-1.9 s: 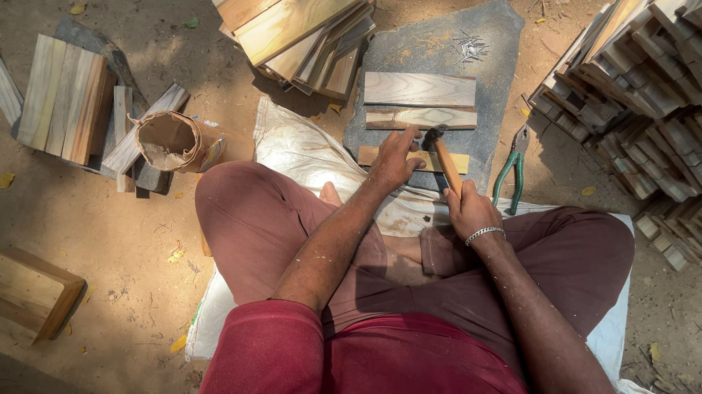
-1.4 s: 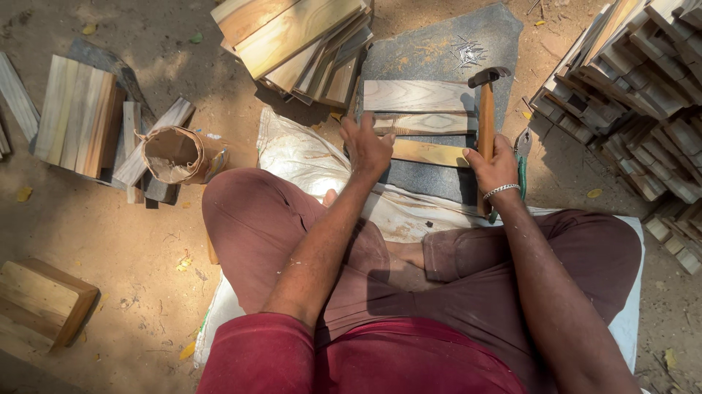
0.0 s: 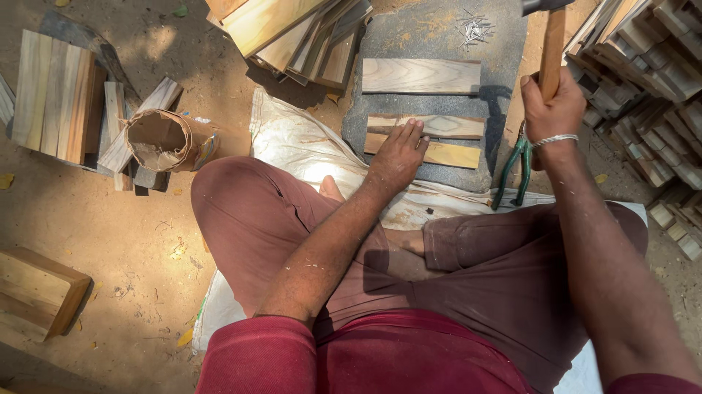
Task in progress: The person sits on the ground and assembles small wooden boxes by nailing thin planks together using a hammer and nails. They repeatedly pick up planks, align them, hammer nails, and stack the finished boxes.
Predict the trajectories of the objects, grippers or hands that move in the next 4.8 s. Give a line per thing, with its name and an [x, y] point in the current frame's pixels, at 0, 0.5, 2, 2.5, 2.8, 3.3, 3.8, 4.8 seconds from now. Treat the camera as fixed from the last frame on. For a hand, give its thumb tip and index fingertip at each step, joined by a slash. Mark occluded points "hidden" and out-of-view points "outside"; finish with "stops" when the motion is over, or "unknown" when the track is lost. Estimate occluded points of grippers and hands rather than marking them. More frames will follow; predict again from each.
claw hammer with wooden handle: [552, 60] [504, 116] [538, 148] [532, 141] [468, 136] [486, 162] [492, 162] [494, 164]
narrow yellow plank: [428, 151] [429, 155] [438, 119] [432, 136] [426, 135] [430, 138] [442, 141] [443, 136]
narrow pale plank with dark streaks: [426, 126] [432, 130] [436, 128] [427, 116] [423, 115] [430, 144] [441, 147] [443, 142]
left hand: [414, 149]/[422, 133] [420, 153]/[428, 135] [392, 127]/[397, 121] [407, 154]/[408, 119] [404, 154]/[412, 119] [398, 142]/[405, 138] [449, 57]/[445, 54] [444, 130]/[443, 129]
right hand: [523, 72]/[530, 82] [516, 137]/[517, 125] [498, 175]/[540, 145] [510, 181]/[551, 145] [468, 172]/[485, 132] [480, 194]/[507, 156] stops

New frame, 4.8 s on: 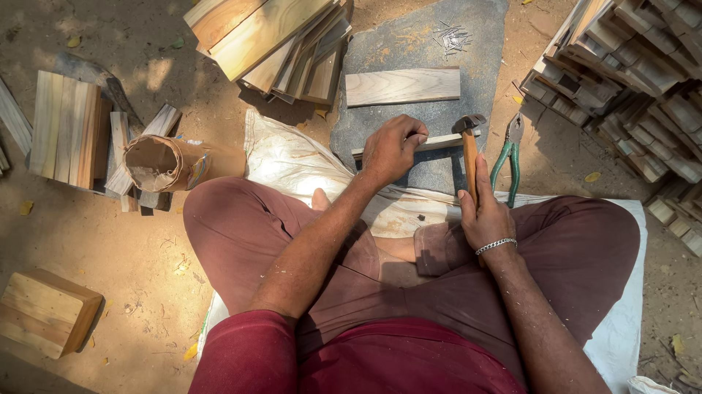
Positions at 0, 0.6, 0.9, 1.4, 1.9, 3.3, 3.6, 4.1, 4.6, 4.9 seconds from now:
claw hammer with wooden handle: [472, 166] [472, 170] [458, 173] [499, 172] [475, 162] [452, 191] [478, 163] [440, 144] [480, 133] [465, 135]
narrow yellow plank: [422, 143] [427, 144] [423, 147] [429, 145] [425, 146] [416, 146] [416, 162] [415, 163] [413, 167] [408, 172]
narrow pale plank with dark streaks: [422, 149] [427, 149] [423, 152] [430, 150] [426, 151] [419, 151] [416, 141] [413, 143] [413, 147] [408, 150]
wide grey-white plank: [403, 86] [403, 86] [403, 86] [403, 86] [403, 86] [403, 86] [403, 86] [403, 86] [408, 115] [406, 121]
left hand: [421, 137]/[421, 136] [422, 139]/[422, 140] [423, 142]/[422, 141] [421, 144]/[422, 144] [426, 144]/[423, 134] [417, 150]/[414, 132] [414, 152]/[411, 127] [412, 158]/[406, 143] [396, 135]/[396, 105] [375, 143]/[361, 123]
right hand: [461, 195]/[484, 156] [464, 194]/[490, 157] [465, 207]/[482, 166] [477, 201]/[506, 163] [478, 201]/[495, 159] [449, 202]/[472, 164] [468, 188]/[496, 150] [437, 172]/[451, 136] [453, 147]/[468, 140] [447, 152]/[464, 138]

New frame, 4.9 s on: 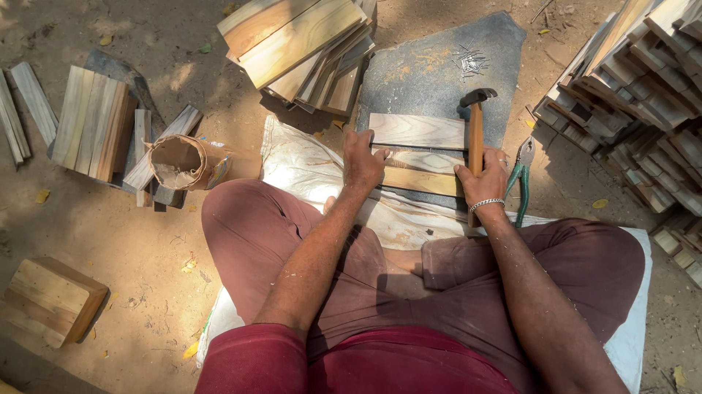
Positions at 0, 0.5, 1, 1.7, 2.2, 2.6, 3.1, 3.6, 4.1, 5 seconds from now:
claw hammer with wooden handle: [475, 148] [478, 141] [478, 148] [476, 98] [505, 121] [525, 144] [630, 215] [499, 176] [551, 235] [568, 226]
narrow yellow plank: [417, 181] [418, 176] [424, 181] [415, 178] [425, 179] [434, 159] [436, 153] [426, 155] [476, 179] [514, 191]
narrow pale plank with dark streaks: [418, 160] [419, 156] [424, 161] [417, 157] [427, 158] [436, 152] [441, 146] [429, 149] [483, 162] [522, 177]
wide grey-white plank: [418, 131] [417, 126] [420, 131] [414, 127] [421, 129] [435, 146] [442, 141] [428, 146] [490, 151] [539, 167]
left hand: [386, 151]/[373, 131] [386, 148]/[372, 134] [414, 191]/[413, 145] [407, 187]/[411, 140] [415, 182]/[408, 133] [386, 158]/[387, 143] [383, 156]/[391, 145] [383, 157]/[392, 145] [479, 152]/[482, 137] [522, 169]/[522, 155]
right hand: [456, 164]/[474, 151] [457, 164]/[478, 148] [458, 166]/[479, 151] [499, 100]/[500, 88] [485, 141]/[497, 136] [495, 151]/[502, 151] [649, 221]/[623, 195] [480, 202]/[498, 201] [534, 253]/[523, 244] [555, 248]/[552, 254]

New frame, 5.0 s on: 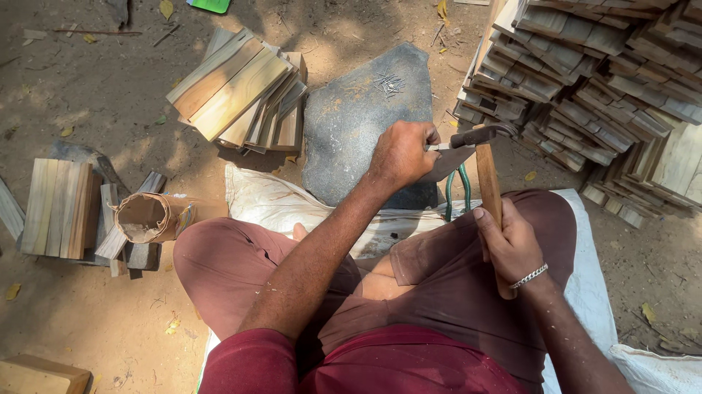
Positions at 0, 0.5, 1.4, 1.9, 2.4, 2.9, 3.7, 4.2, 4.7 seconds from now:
claw hammer with wooden handle: [489, 195] [565, 190] [391, 241] stops
narrow yellow plank: [437, 175] [389, 165] [482, 173] outside outside hidden hidden hidden hidden
narrow pale plank with dark streaks: [442, 163] [392, 163] [454, 165] outside outside hidden hidden hidden hidden
wide grey-white plank: [445, 149] [394, 159] [419, 158] outside outside hidden hidden hidden hidden
wide yellow plank: [239, 94] [239, 94] [239, 94] [239, 94] [239, 94] [239, 92] [268, 99] [366, 162] [362, 160]
orange-brown plank with dark grain: [213, 74] [213, 74] [213, 74] [213, 74] [213, 74] [213, 74] [230, 68] [356, 131] [353, 130]
left hand: [436, 155]/[433, 144] [350, 186]/[350, 179] [419, 229]/[418, 215] [399, 223]/[400, 211] [323, 177]/[322, 169] [243, 118]/[175, 108] [237, 126]/[175, 101] [343, 179]/[313, 148] [327, 166]/[306, 148]
right hand: [478, 213]/[481, 221] [514, 217]/[514, 203] [460, 221]/[460, 206] outside [697, 219]/outside [467, 138]/[472, 119] [280, 84]/[275, 47] [393, 163]/[398, 137] [387, 156]/[398, 130]

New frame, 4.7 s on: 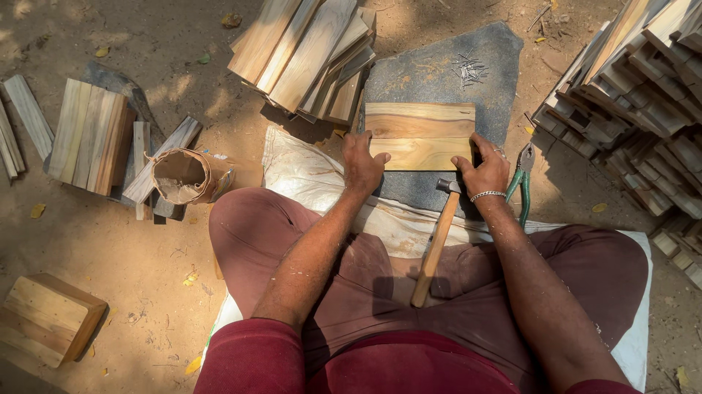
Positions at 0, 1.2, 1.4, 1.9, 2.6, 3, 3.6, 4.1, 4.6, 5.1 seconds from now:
claw hammer with wooden handle: [438, 239] [438, 239] [438, 239] [438, 239] [462, 233] [478, 228] [486, 221] [471, 186] [476, 175] [460, 174]
wide yellow plank: [420, 153] [438, 152] [442, 149] [445, 149] [436, 156] [438, 157] [439, 155] [435, 158] [435, 151] [430, 154]
left hand: [387, 155]/[369, 131] [445, 82]/[443, 78] [456, 63]/[458, 60] [428, 126]/[430, 127] [430, 151]/[430, 151] [433, 152]/[434, 152] [437, 152]/[438, 150] [437, 153]/[436, 151] [436, 151]/[436, 150] [429, 156]/[429, 134]
right hand: [455, 160]/[475, 135] [471, 150]/[486, 136] [471, 149]/[482, 137] [476, 146]/[484, 138] [442, 231]/[474, 199] [460, 223]/[484, 192] [470, 219]/[505, 184] [468, 205]/[491, 166] [465, 205]/[482, 165] [469, 209]/[482, 170]

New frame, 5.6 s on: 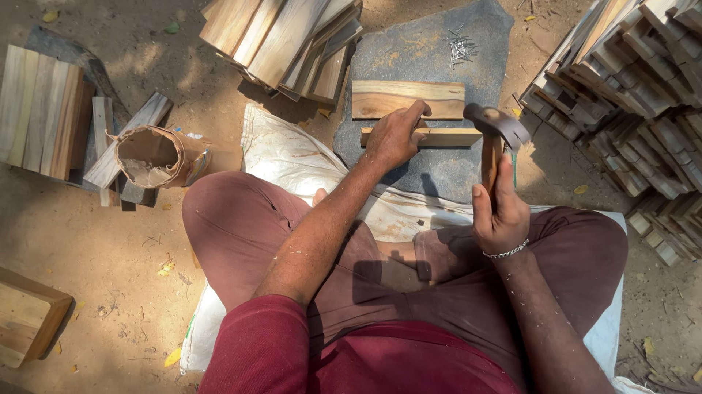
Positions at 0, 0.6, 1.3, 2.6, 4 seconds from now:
claw hammer with wooden handle: [491, 159] [443, 147] [446, 146] [475, 123] [518, 62]
wide yellow plank: [426, 137] [415, 156] [416, 157] [421, 149] [416, 159]
orange-brown plank with dark grain: [408, 100] [408, 100] [408, 100] [408, 100] [417, 118]
left hand: [421, 139]/[423, 115] [409, 156]/[404, 124] [410, 154]/[405, 121] [393, 135]/[376, 112] [412, 178]/[411, 134]
right hand: [470, 179]/[497, 142] [443, 175]/[454, 140] [440, 169]/[455, 133] [457, 140]/[477, 126] [500, 71]/[511, 71]

